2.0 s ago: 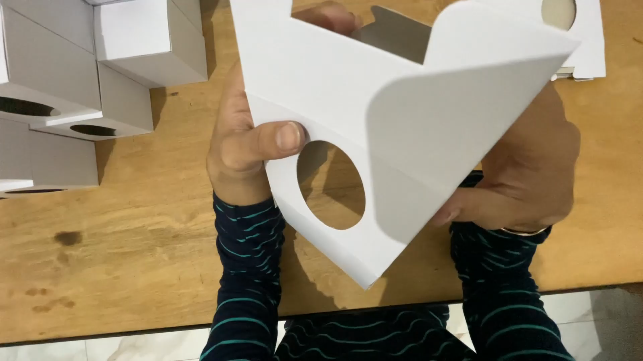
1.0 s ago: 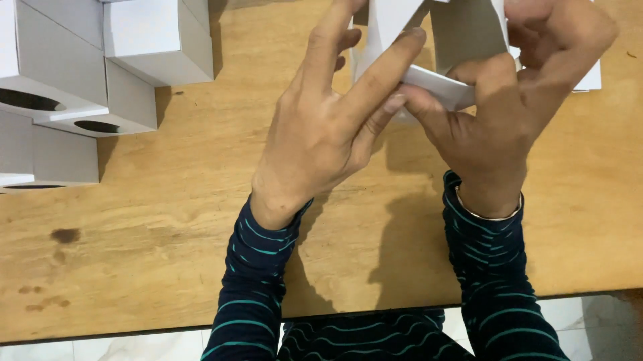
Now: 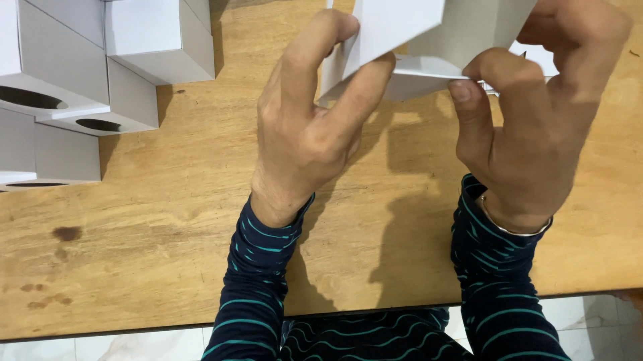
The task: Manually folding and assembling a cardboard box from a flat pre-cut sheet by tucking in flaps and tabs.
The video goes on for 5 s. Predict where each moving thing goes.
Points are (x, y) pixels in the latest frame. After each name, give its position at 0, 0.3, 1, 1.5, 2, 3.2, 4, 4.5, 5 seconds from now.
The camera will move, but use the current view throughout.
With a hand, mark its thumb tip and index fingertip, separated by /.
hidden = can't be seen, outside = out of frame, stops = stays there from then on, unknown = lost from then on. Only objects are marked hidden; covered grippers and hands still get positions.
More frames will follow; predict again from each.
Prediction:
white cardboard box with oval cutouts: (422, 45) (425, 41) (405, 43) (406, 45) (407, 49) (428, 63) (445, 63) (448, 60) (453, 56)
left hand: (364, 55)/(381, 51) (401, 51)/(412, 58) (379, 59)/(410, 83) (406, 81)/(424, 82) (406, 71)/(418, 88) (405, 70)/(392, 104) (416, 83)/(408, 88) (403, 71)/(409, 88) (385, 67)/(410, 90)
right hand: (468, 71)/(474, 58) (454, 71)/(453, 82) (434, 71)/(436, 79) (434, 81)/(433, 89) (448, 76)/(441, 83) (446, 87)/(444, 81) (470, 72)/(472, 82) (464, 70)/(465, 84) (454, 76)/(459, 81)

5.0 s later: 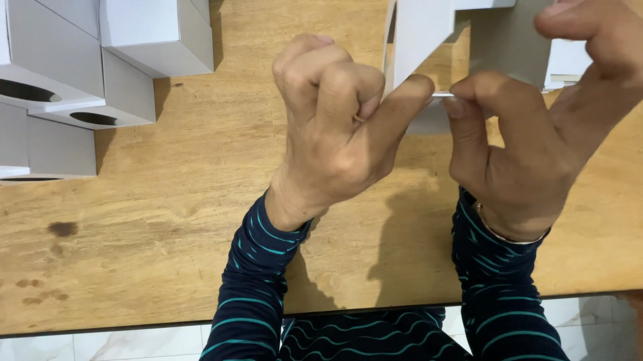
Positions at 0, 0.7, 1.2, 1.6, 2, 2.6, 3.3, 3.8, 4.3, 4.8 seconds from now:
white cardboard box with oval cutouts: (464, 58) (473, 59) (472, 61) (473, 61) (481, 64) (478, 62) (471, 59) (453, 61) (453, 58) (433, 61)
left hand: (393, 69)/(418, 93) (385, 72)/(420, 89) (372, 67)/(418, 89) (384, 76)/(419, 87) (387, 77)/(420, 91) (398, 76)/(425, 92) (411, 81)/(432, 90) (383, 78)/(425, 89) (400, 85)/(434, 96) (396, 84)/(425, 98)
right hand: (465, 79)/(468, 83) (467, 91)/(463, 82) (470, 85)/(473, 85) (462, 84)/(469, 90) (467, 88)/(463, 87) (461, 99)/(463, 92) (472, 82)/(460, 86) (475, 89)/(475, 84) (476, 86)/(463, 93) (464, 98)/(461, 95)

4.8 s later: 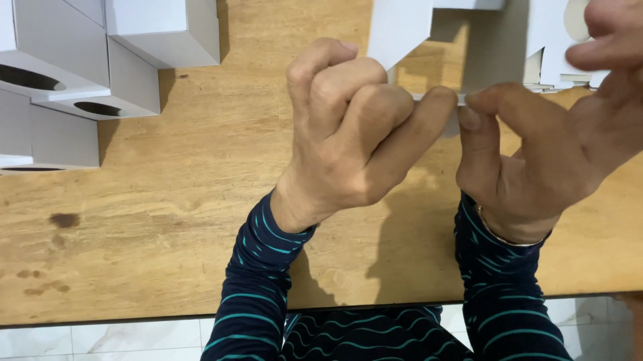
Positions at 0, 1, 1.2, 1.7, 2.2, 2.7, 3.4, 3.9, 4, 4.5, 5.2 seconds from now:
white cardboard box with oval cutouts: (454, 55) (449, 59) (455, 60) (451, 62) (445, 57) (446, 54) (449, 62) (450, 62) (456, 66) (460, 71) (463, 69)
left hand: (416, 78)/(445, 93) (439, 80)/(449, 89) (450, 76)/(453, 87) (407, 74)/(448, 96) (416, 82)/(447, 94) (423, 79)/(444, 91) (446, 89)/(453, 98) (419, 76)/(451, 93) (431, 86)/(455, 98) (409, 78)/(453, 84) (419, 81)/(452, 94)
right hand: (484, 94)/(479, 91) (495, 92)/(477, 95) (497, 91)/(483, 92) (492, 93)/(479, 94) (488, 93)/(469, 92) (484, 93)/(474, 87) (496, 96)/(484, 99) (494, 92)/(480, 93) (494, 97)/(487, 98) (495, 93)/(492, 88) (488, 99)/(503, 96)

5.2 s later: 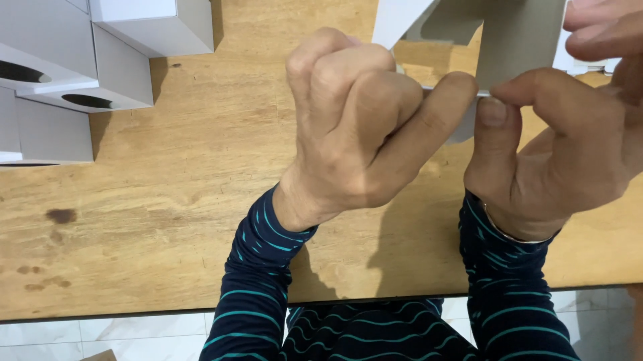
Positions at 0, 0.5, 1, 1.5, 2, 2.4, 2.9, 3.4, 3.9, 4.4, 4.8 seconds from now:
white cardboard box with oval cutouts: (474, 52) (470, 50) (475, 48) (490, 49) (503, 53) (509, 57) (513, 61) (508, 62) (498, 56) (507, 55) (505, 54)
left hand: (425, 66)/(462, 80) (422, 72)/(462, 84) (427, 58)/(457, 73) (424, 65)/(463, 71) (404, 54)/(463, 85) (421, 62)/(467, 86) (416, 60)/(473, 90) (432, 73)/(474, 87) (428, 74)/(464, 92) (419, 67)/(468, 85) (434, 65)/(466, 86)
right hand: (500, 85)/(517, 82) (508, 86)/(515, 83) (512, 80)/(521, 76) (498, 87)/(510, 81) (506, 91)/(514, 87) (518, 92)/(530, 90) (520, 98)/(525, 99) (515, 96)/(528, 89) (518, 93)/(512, 91) (508, 90)/(497, 92) (508, 92)/(495, 91)

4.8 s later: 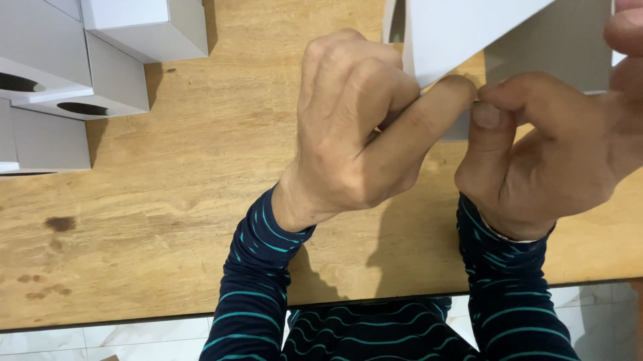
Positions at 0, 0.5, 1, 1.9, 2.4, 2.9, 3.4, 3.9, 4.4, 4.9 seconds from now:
white cardboard box with oval cutouts: (497, 50) (506, 54) (506, 53) (505, 56) (499, 56) (498, 57) (479, 52) (487, 49) (487, 48) (475, 50)
left hand: (425, 63)/(458, 83) (424, 72)/(465, 85) (390, 66)/(459, 70) (427, 57)/(457, 78) (429, 64)/(459, 80) (436, 62)/(464, 80) (426, 69)/(454, 64) (429, 53)/(456, 63) (415, 53)/(456, 73) (436, 58)/(399, 91)
right hand: (501, 89)/(489, 87) (502, 94)/(503, 86) (500, 81)/(497, 80) (510, 84)/(512, 83) (514, 82)/(501, 85) (509, 78)/(505, 81) (489, 67)/(492, 63) (502, 63)/(503, 64) (501, 72)/(496, 76) (490, 80)/(498, 72)

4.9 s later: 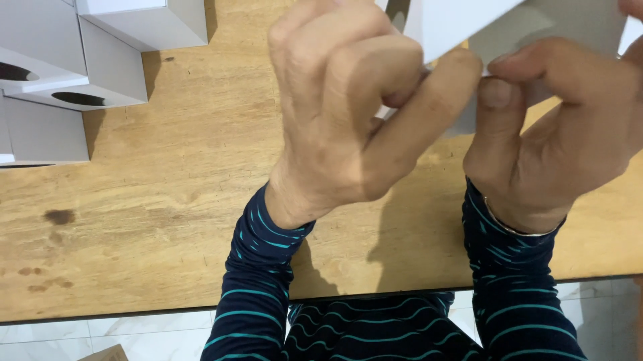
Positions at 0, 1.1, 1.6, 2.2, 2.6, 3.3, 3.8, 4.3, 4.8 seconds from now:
white cardboard box with oval cutouts: (497, 35) (474, 48) (446, 44) (461, 33) (454, 11) (492, 19) outside outside outside
left hand: (455, 44)/(416, 81) (415, 28)/(344, 82) (352, 17)/(386, 45) (457, 89)/outside (444, 69)/outside (417, 128)/outside (450, 86)/(470, 47) (434, 59)/(413, 33) (417, 42)/(410, 40)
right hand: (510, 69)/(517, 60) (519, 69)/(521, 59) (533, 47)/(533, 39) (528, 59)/(526, 42) (483, 82)/(510, 62) (449, 108)/(508, 23) (486, 95)/(521, 60) (466, 57)/(478, 45) (474, 54)/(487, 38)

